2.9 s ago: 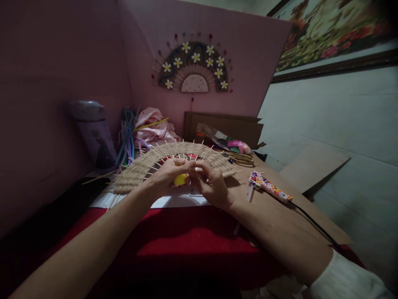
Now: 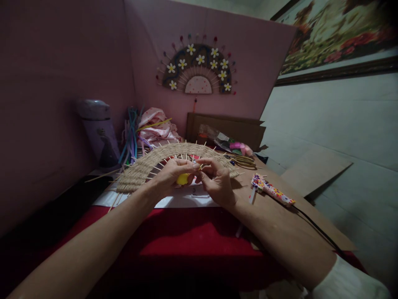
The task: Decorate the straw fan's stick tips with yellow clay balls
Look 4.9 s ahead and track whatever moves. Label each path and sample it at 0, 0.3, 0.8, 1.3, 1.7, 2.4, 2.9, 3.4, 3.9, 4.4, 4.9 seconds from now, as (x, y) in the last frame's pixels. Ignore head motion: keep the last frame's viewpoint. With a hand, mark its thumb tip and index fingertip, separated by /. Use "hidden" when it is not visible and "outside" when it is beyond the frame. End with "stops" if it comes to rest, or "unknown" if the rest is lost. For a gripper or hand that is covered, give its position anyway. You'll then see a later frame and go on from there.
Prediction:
large yellow clay lump: (183, 179) (183, 179) (182, 178) (183, 177) (183, 177) (185, 180) (185, 180) (181, 169) hidden hidden hidden
small yellow clay ball: (200, 167) (200, 167) (199, 166) (197, 164) (225, 144) (230, 163) (229, 167) stops
left hand: (200, 166)/(196, 176) (200, 166)/(196, 175) (198, 163)/(195, 172) (197, 158)/(195, 175) (195, 154)/(199, 167) (203, 161)/(199, 172) (203, 162)/(200, 172) (198, 166)/(193, 170) (195, 175)/(192, 174) (196, 185)/(191, 177) (192, 180)/(194, 179)
right hand: (194, 173)/(196, 164) (195, 173)/(196, 165) (196, 171)/(196, 164) (196, 169)/(197, 163) (223, 145)/(226, 144) (230, 165)/(231, 165) (229, 168)/(231, 169) stops

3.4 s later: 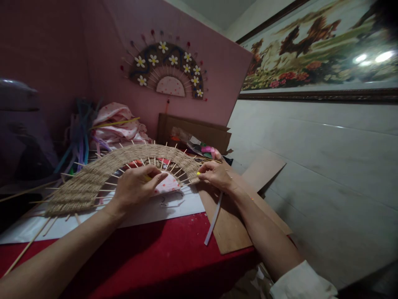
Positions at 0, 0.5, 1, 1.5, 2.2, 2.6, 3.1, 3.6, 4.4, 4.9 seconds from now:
left hand: (168, 174)/(162, 180) (165, 184)/(161, 183) (165, 195)/(160, 187) (161, 190)/(164, 188) (162, 188)/(166, 187) (162, 188)/(167, 187) (162, 188)/(167, 186) (164, 188)/(167, 188) (159, 189)/(167, 187) (160, 189)/(167, 186)

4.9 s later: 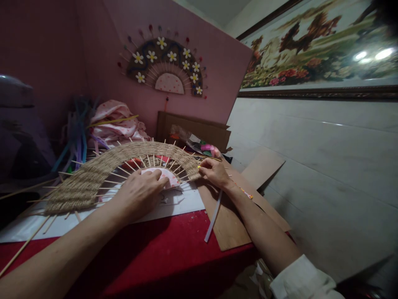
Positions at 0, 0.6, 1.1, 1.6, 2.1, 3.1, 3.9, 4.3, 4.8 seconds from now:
small yellow clay ball: (199, 167) (198, 170) (197, 170) (197, 170) (197, 171) stops

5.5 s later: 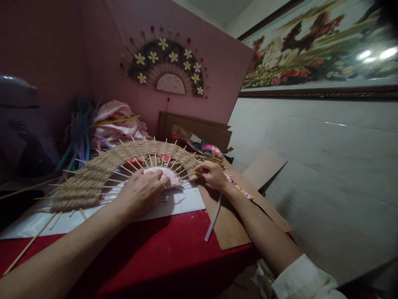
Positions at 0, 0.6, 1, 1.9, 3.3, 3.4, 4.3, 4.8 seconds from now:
small yellow clay ball: (196, 173) (198, 170) (198, 170) hidden (191, 155) stops
floral-patterned hot glue gun: (239, 187) (239, 187) (239, 177) (264, 161) (214, 156) stops
left hand: (160, 187)/(167, 184) (167, 179)/(167, 179) (175, 174)/(174, 175) (199, 169)/(195, 173) (193, 154)/(192, 157) stops
right hand: (197, 172)/(194, 171) (216, 154)/(212, 156) (232, 186)/(228, 178) (251, 178)/(250, 171) (208, 170)/(211, 184) stops

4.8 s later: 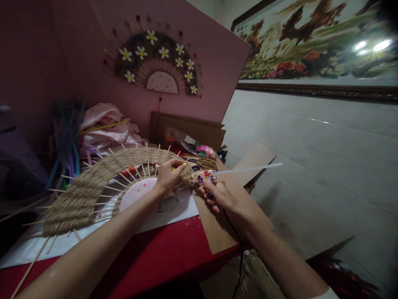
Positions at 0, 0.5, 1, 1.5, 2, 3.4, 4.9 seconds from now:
small yellow clay ball: (185, 164) (184, 164) (184, 163) (179, 155) (178, 156) stops
left hand: (186, 165)/(185, 166) (186, 165)/(185, 166) (186, 164)/(185, 166) (181, 157)/(180, 157) (180, 156)/(178, 157) (179, 158)/(178, 160) (179, 159)/(179, 160)

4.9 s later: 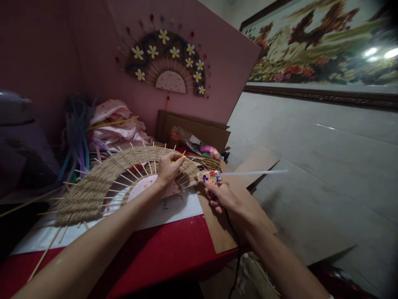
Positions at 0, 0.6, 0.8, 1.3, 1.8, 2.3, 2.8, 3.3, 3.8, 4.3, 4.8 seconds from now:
small yellow clay ball: (183, 156) (188, 160) (192, 167) (193, 167) (193, 171) (195, 171) hidden hidden hidden hidden hidden
floral-patterned hot glue gun: (211, 180) (216, 177) (222, 173) (217, 177) (212, 172) stops
left hand: (186, 158)/(185, 159) (189, 161)/(190, 162) (193, 167)/(194, 168) (191, 168)/(192, 169) (192, 171)/(194, 172) (192, 171)/(195, 171) (193, 172)/(196, 170) (193, 172)/(196, 171) stops
right hand: (204, 182)/(209, 193) (213, 176)/(210, 184) (222, 171)/(215, 174) (216, 174)/(211, 178) (213, 167)/(206, 167) stops

